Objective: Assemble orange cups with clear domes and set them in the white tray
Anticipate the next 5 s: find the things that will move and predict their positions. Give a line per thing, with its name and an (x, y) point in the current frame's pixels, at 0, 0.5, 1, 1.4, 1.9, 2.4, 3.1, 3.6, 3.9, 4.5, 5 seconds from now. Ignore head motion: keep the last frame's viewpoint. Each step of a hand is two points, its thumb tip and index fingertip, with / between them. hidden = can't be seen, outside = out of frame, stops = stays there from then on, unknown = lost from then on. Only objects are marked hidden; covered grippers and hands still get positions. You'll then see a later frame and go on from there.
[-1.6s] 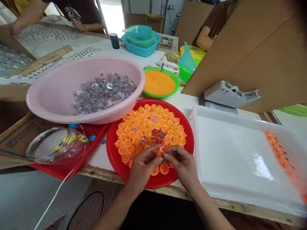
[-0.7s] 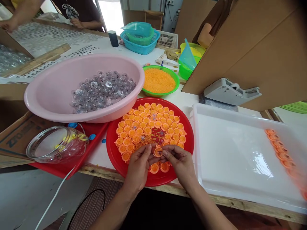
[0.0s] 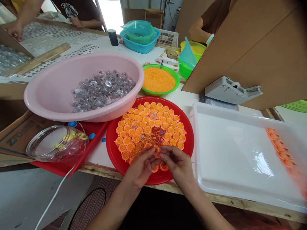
orange plastic cup: (157, 152) (159, 152) (161, 153) (160, 150) (158, 150) (158, 151) (161, 153) (162, 154) (162, 154) (163, 154) (162, 156)
clear plastic dome: (158, 151) (160, 154) (162, 154) (162, 152) (161, 150) (169, 148) hidden hidden hidden hidden hidden
left hand: (156, 147)/(156, 149) (160, 152)/(157, 146) (161, 151)/(160, 148) (162, 154)/(159, 147) (156, 148)/(157, 146) (153, 146)/(155, 146) (164, 158)/(163, 149) (165, 161)/(164, 152) (164, 160)/(164, 152) (164, 159)/(166, 154) (165, 161)/(166, 155)
right hand: (161, 155)/(160, 149) (166, 155)/(163, 151) (166, 156)/(164, 151) (166, 156)/(165, 150) (164, 154)/(163, 149) (174, 149)/(173, 145) (166, 157)/(166, 154) (166, 157)/(168, 156) (166, 158)/(168, 158) (167, 160)/(168, 160) (166, 160)/(168, 161)

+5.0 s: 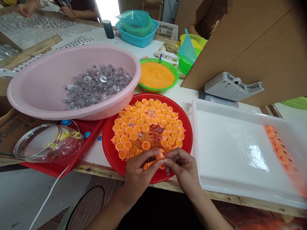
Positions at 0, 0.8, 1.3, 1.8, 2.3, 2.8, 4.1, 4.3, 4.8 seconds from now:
orange plastic cup: (160, 156) (163, 160) (169, 176) (174, 191) (162, 169) (152, 146) (165, 157) stops
clear plastic dome: hidden hidden hidden hidden (164, 167) (171, 161) (168, 156) stops
left hand: (163, 161)/(164, 155) (165, 166)/(167, 153) (175, 190)/(175, 172) (184, 206)/(178, 182) (162, 170)/(160, 159) (158, 146)/(152, 142) (171, 165)/(172, 152) (171, 164)/(172, 153) (170, 163)/(171, 157)
right hand: (164, 159)/(166, 161) (169, 164)/(168, 163) (175, 182)/(175, 181) (186, 198)/(183, 201) (166, 175)/(169, 176) (174, 162)/(177, 161) (170, 159)/(172, 160) (171, 158)/(173, 158) (171, 159)/(171, 160)

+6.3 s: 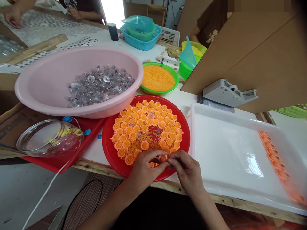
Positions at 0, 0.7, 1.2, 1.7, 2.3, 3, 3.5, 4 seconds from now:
left hand: (168, 162)/(169, 157) (167, 164)/(170, 162) (171, 167)/(172, 157) (169, 163)/(174, 160) (170, 167)/(170, 154) (168, 165)/(168, 154) (167, 162)/(167, 149) (167, 163)/(169, 152)

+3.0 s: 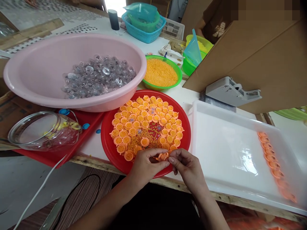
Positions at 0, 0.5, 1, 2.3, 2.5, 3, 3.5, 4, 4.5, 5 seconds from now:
orange plastic cup: (163, 157) (164, 153) (166, 155) (163, 151) (163, 148) (164, 150) (163, 155) (161, 152) (165, 154) (165, 152)
left hand: (169, 162)/(169, 151) (168, 160)/(168, 146) (168, 160)/(171, 149) (167, 154)/(166, 145) (164, 151)/(165, 143) (166, 153)/(165, 146) (167, 158)/(168, 158) (165, 153)/(162, 143) (167, 160)/(166, 150) (165, 157)/(163, 148)
right hand: (169, 157)/(171, 158) (171, 158)/(170, 159) (172, 161)/(170, 160) (169, 156)/(167, 154) (170, 154)/(169, 152) (169, 156)/(168, 154) (167, 159)/(167, 159) (166, 157)/(166, 155) (169, 159)/(170, 159) (167, 160)/(169, 149)

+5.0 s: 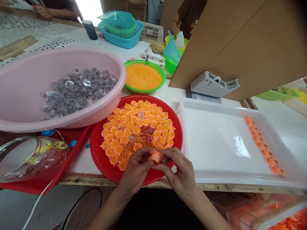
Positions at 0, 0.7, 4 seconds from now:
left hand: (156, 161)/(153, 152) (158, 164)/(155, 157) (138, 143)/(141, 142)
right hand: (158, 164)/(158, 153) (158, 161)/(160, 161) (187, 117)/(182, 117)

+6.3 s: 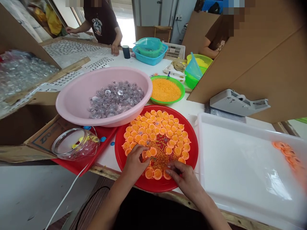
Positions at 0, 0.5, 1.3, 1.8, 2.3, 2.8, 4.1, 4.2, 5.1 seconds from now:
orange plastic cup: (146, 154) (148, 153) (156, 157) (158, 161) (161, 160) (162, 160) (167, 164) stops
left hand: (147, 156)/(150, 150) (150, 155)/(152, 150) (158, 160)/(158, 150) (158, 160)/(158, 154) (160, 159)/(161, 153) (162, 159)/(163, 154) (169, 164)/(174, 159) (169, 166)/(174, 158) (170, 169)/(172, 163)
right hand: (167, 170)/(167, 169) (168, 168)/(168, 169) (170, 164)/(170, 162) (172, 164)/(173, 160) (172, 161)/(171, 157) (176, 160)/(174, 158) (168, 167)/(171, 162) (168, 168)/(172, 163) (168, 166)/(171, 159)

